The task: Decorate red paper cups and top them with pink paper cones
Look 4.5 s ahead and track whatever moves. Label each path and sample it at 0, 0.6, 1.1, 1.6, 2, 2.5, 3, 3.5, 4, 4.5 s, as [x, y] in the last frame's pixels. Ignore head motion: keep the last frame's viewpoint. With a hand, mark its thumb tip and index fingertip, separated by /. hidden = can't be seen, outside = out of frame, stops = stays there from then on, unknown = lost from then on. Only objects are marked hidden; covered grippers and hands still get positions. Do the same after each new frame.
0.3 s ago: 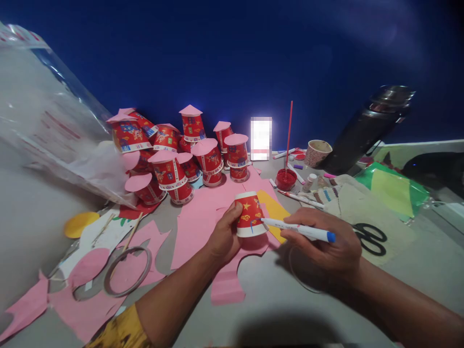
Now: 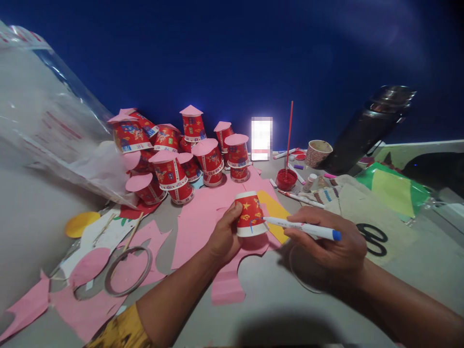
white marker with blue end: [302, 227] [298, 231] [300, 238] [301, 234] [301, 241] [300, 233] [300, 234] [298, 238] [298, 238] [297, 242]
left hand: [243, 201]/[250, 200] [243, 202]/[249, 202] [243, 202]/[250, 202] [243, 202]/[250, 201] [246, 204]/[253, 203] [246, 205]/[254, 204] [247, 205]/[256, 207] [249, 206]/[254, 202] stops
right hand: [288, 226]/[286, 227] [286, 230]/[284, 230] [290, 234]/[286, 236] [289, 234]/[287, 233] [290, 238]/[287, 242] [289, 232]/[286, 233] [288, 233]/[285, 233] [288, 238]/[284, 237] [286, 237]/[284, 237] [282, 242]/[281, 240]

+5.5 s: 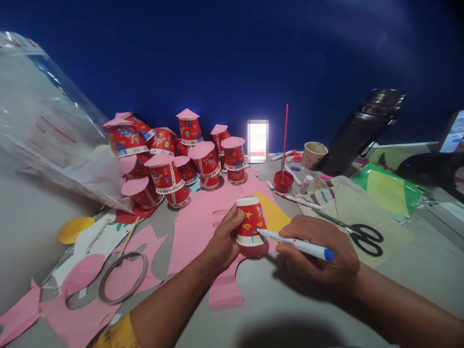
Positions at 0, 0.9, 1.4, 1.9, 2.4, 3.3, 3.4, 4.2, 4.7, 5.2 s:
white marker with blue end: [294, 244] [302, 236] [299, 236] [302, 235] [300, 236] [300, 237] [301, 237] [300, 232] [293, 241] [294, 245]
right hand: [279, 243]/[280, 243] [288, 233]/[287, 237] [286, 233]/[285, 238] [288, 233]/[287, 236] [287, 233]/[285, 238] [288, 234]/[287, 240] [288, 235]/[286, 240] [283, 231]/[284, 231] [279, 242]/[278, 240] [279, 246]/[278, 245]

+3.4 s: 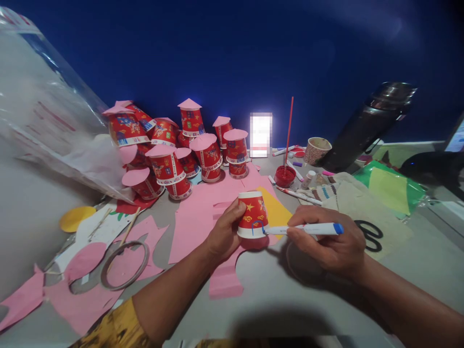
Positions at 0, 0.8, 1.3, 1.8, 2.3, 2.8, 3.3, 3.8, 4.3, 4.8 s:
white marker with blue end: [303, 230] [303, 225] [295, 234] [295, 237] [296, 238] [298, 234] [298, 234] [297, 234] [300, 231] [301, 230]
right hand: [290, 227]/[288, 233] [285, 223]/[286, 223] [281, 234]/[280, 232] [280, 238]/[280, 237] [281, 240]/[280, 238] [283, 235]/[281, 233] [282, 235]/[279, 233] [282, 235]/[280, 233] [284, 229]/[282, 232] [284, 228]/[284, 230]

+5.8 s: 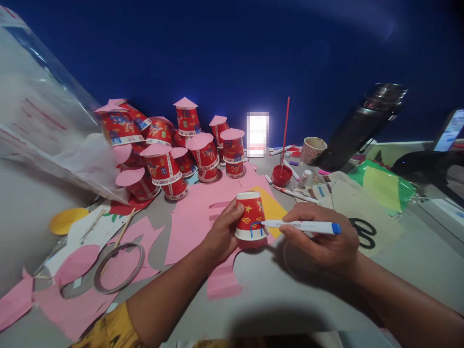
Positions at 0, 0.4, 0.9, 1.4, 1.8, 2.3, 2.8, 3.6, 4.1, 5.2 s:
white marker with blue end: [300, 226] [301, 225] [299, 223] [300, 224] [300, 226] [299, 232] [298, 231] [299, 237] [300, 233] [300, 228]
right hand: [283, 223]/[283, 228] [283, 222]/[284, 227] [283, 220]/[284, 226] [285, 220]/[286, 227] [283, 222]/[284, 229] [282, 229]/[283, 235] [284, 229]/[281, 234] [281, 238]/[277, 242] [284, 232]/[281, 238] [284, 227]/[282, 233]

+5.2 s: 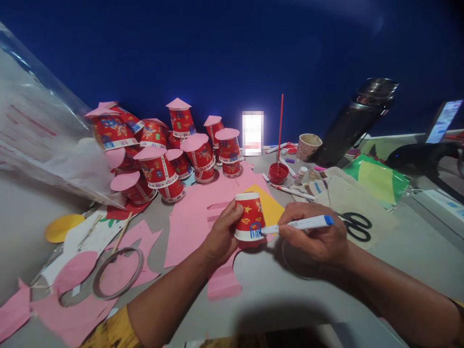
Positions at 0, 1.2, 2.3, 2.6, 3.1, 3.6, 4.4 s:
red paper cup with white rim: [249, 217] [250, 217] [251, 218] [251, 218] [250, 217] [245, 213] [238, 207]
white marker with blue end: [297, 226] [296, 224] [295, 228] [296, 227] [306, 211] [295, 195] [291, 191]
left hand: [247, 204]/[252, 198] [247, 205]/[253, 196] [250, 207]/[255, 198] [250, 207]/[255, 198] [248, 206]/[253, 199] [236, 199]/[247, 199] [231, 195]/[235, 192]
right hand: [280, 225]/[279, 231] [280, 224]/[280, 229] [278, 229]/[277, 233] [278, 227]/[277, 233] [289, 210]/[291, 217] [294, 184]/[290, 193] [289, 184]/[285, 189]

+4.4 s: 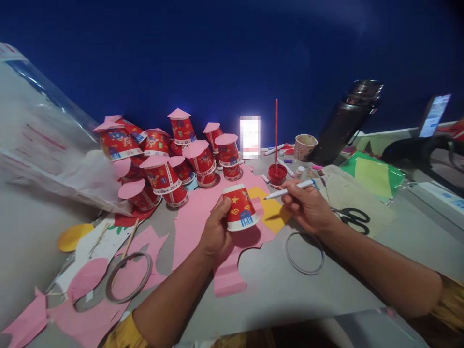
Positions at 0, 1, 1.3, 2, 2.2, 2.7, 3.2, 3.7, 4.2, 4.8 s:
white marker with blue end: [290, 189] [285, 199] [285, 198] [288, 210] [287, 213] [284, 222] [270, 203] stops
white marker with red tip: [299, 192] [299, 192] [299, 192] [299, 192] [299, 192] [299, 192] [299, 192] [305, 177] [311, 159] [292, 155]
left hand: [233, 197]/[237, 194] [226, 191]/[241, 193] stops
right hand: [287, 183]/[284, 189] [280, 190]/[279, 197] [280, 189]/[282, 196] [274, 214]/[272, 212] [275, 215]/[273, 215] [271, 226]/[270, 230] [268, 214]/[260, 201] [298, 193]/[301, 194] [305, 162]/[303, 164] [287, 156]/[288, 161]

